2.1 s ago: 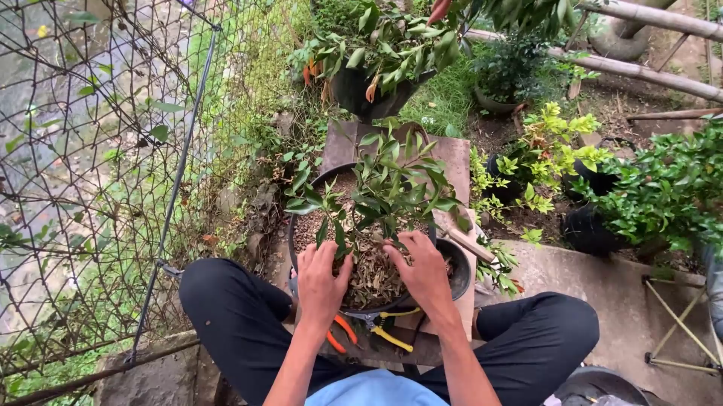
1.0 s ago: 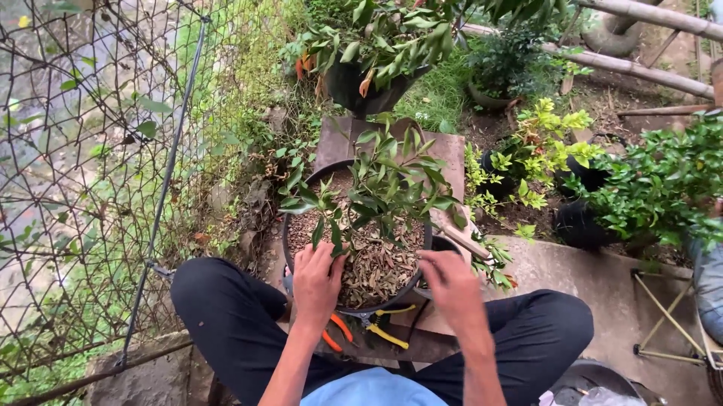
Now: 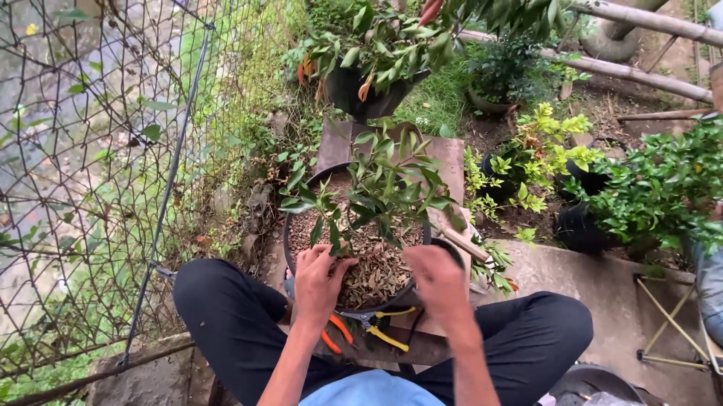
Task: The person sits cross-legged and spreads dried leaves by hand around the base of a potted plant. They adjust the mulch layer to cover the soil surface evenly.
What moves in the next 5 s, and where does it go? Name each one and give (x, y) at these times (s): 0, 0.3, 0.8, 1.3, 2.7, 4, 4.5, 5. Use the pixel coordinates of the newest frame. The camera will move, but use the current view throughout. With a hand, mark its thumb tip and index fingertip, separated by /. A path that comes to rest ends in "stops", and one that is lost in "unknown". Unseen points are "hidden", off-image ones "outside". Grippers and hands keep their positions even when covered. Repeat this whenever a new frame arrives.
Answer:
dried leaf mulch: (373, 274) (373, 274) (373, 274) (372, 271) (366, 279) (359, 278) (354, 277) (367, 273)
left hand: (355, 258)/(347, 247) (358, 260)/(349, 254) (345, 255)/(339, 241) (371, 283)/(343, 249) (350, 265)/(345, 258) (327, 247)/(328, 239) (327, 250)/(327, 242) (347, 284)/(340, 268)
right hand: (407, 263)/(402, 251) (365, 253)/(358, 247) (458, 263)/(462, 244) (391, 248)/(394, 237) (378, 256)/(372, 243) (367, 244)/(370, 238) (358, 241)/(362, 239) (383, 252)/(393, 248)

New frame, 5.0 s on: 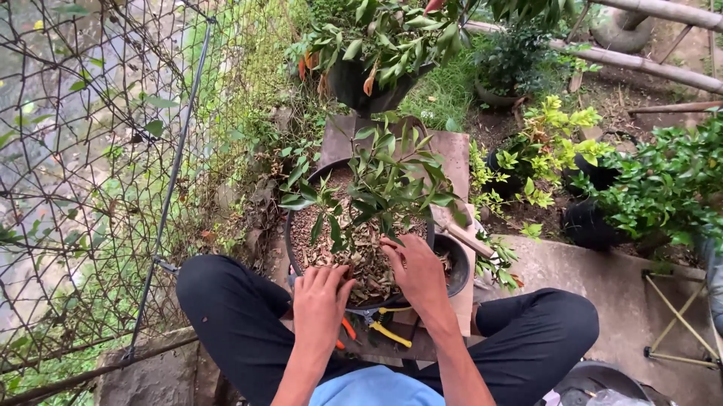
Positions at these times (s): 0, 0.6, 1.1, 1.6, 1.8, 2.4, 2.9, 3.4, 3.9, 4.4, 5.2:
left hand: (351, 282)/(344, 266) (328, 259)/(325, 251) (333, 258)/(329, 246) (357, 251)/(363, 241) (362, 252)/(365, 245) (356, 250)/(361, 238) (351, 249)/(355, 235) (351, 249)/(350, 245) (353, 251)/(358, 244) (356, 253)/(359, 243) (354, 249)/(354, 247)
right hand: (387, 250)/(397, 245) (385, 255)/(387, 245) (385, 253)/(389, 245) (391, 254)/(390, 249) (429, 255)/(426, 248) (387, 238)/(395, 228) (387, 235)/(393, 229) (371, 244)/(372, 238) (382, 245)/(383, 243) (371, 247)/(368, 243) (384, 242)/(381, 239)

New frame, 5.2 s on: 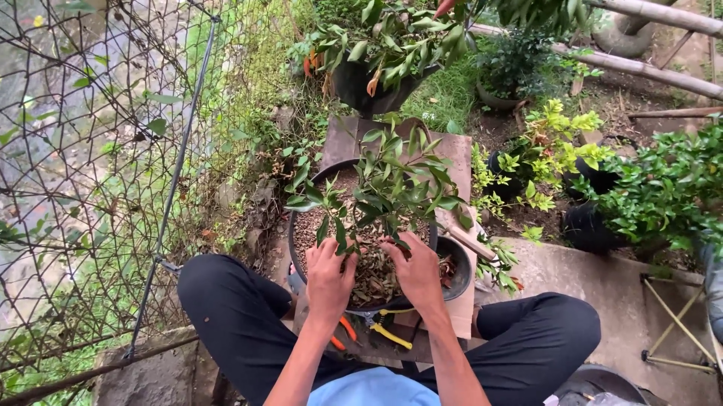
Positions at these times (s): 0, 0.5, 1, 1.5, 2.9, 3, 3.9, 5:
left hand: (358, 249)/(358, 247) (360, 251)/(363, 246) (362, 251)/(364, 245) (351, 251)/(348, 240) (346, 295)/(334, 248) (350, 289)/(342, 250) (337, 307)/(345, 262) (353, 281)/(348, 256)
right hand: (388, 243)/(385, 239) (401, 247)/(401, 238) (401, 250)/(400, 243) (460, 264)/(467, 244) (373, 296)/(384, 236) (373, 293)/(371, 242) (394, 281)/(402, 238) (375, 288)/(373, 243)

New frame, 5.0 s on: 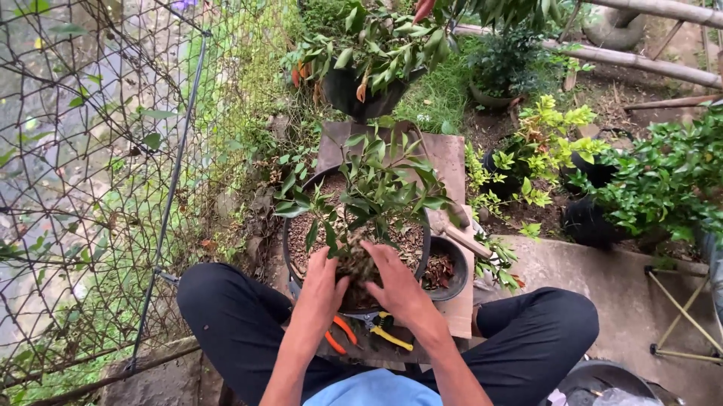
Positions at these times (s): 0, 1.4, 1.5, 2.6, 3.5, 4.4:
dried leaf mulch: (355, 264) (354, 264) (358, 267) (357, 270) (349, 273) (355, 212)
left hand: (346, 281)/(339, 257) (365, 282)/(351, 237) (363, 287)/(347, 246) (338, 261)/(331, 244) (340, 249)/(336, 231) (334, 187)/(329, 175)
right hand: (368, 287)/(363, 242) (356, 265)/(356, 233) (363, 270)/(362, 240) (359, 285)/(379, 233) (353, 253)/(349, 234) (359, 195)/(362, 194)

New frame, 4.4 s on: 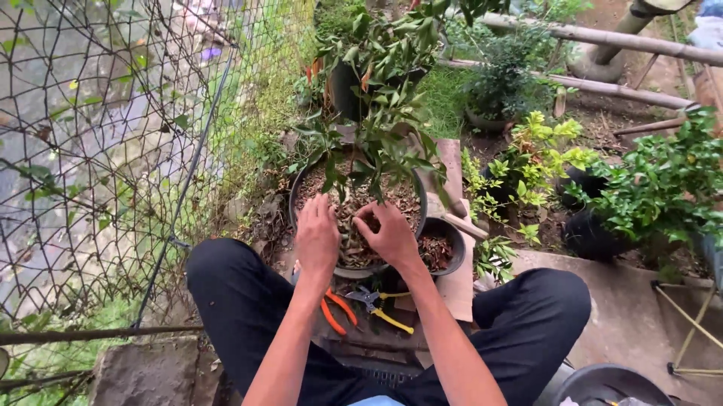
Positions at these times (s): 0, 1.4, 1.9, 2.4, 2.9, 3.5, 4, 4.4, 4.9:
dried leaf mulch: (354, 237) (368, 290) (368, 290) (361, 283) (351, 284) (336, 281) (365, 265) (345, 285) (366, 282)
left hand: (331, 208)/(325, 195) (333, 237)/(346, 215) (344, 224)/(358, 227) (330, 247)/(334, 232) (337, 259)/(338, 258) (295, 239)/(310, 208) (307, 225)/(310, 207) (308, 248)/(315, 238) (296, 220)/(291, 212)
right hand: (358, 218)/(361, 217) (417, 260)/(400, 252) (418, 244)/(404, 226) (386, 259)/(371, 239) (382, 265)/(369, 249) (337, 291)/(326, 263) (329, 302)/(319, 284) (375, 305)/(358, 277) (410, 291)/(401, 256)

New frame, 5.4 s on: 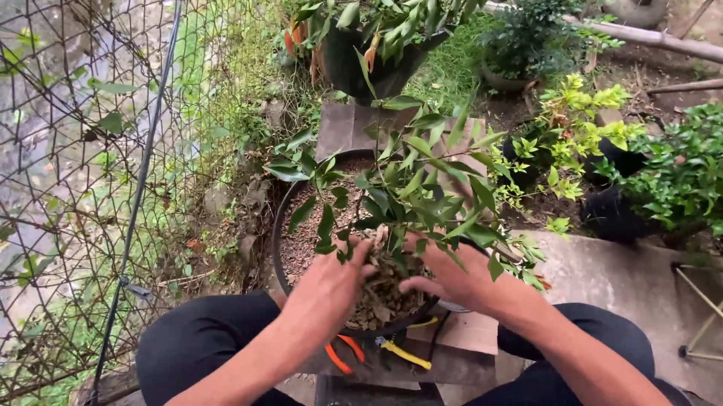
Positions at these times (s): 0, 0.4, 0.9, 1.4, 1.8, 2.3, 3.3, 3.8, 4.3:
dried leaf mulch: (386, 276) (384, 277) (375, 273) (381, 279) (380, 281) (373, 283) (380, 286) (363, 283) (365, 276)
left hand: (372, 272)/(365, 239) (355, 283)/(371, 241) (350, 271)/(355, 236) (372, 288)/(363, 237) (346, 295)/(361, 245) (355, 276)/(341, 267) (365, 269)/(359, 249) (348, 251)/(350, 242) (339, 282)/(346, 245)
right hand: (404, 286)/(407, 243) (410, 275)/(398, 245) (400, 274)/(390, 243) (395, 287)/(409, 250) (407, 285)/(408, 257) (404, 264)/(401, 236) (403, 255)/(400, 242) (389, 279)/(387, 244) (389, 277)/(394, 247)

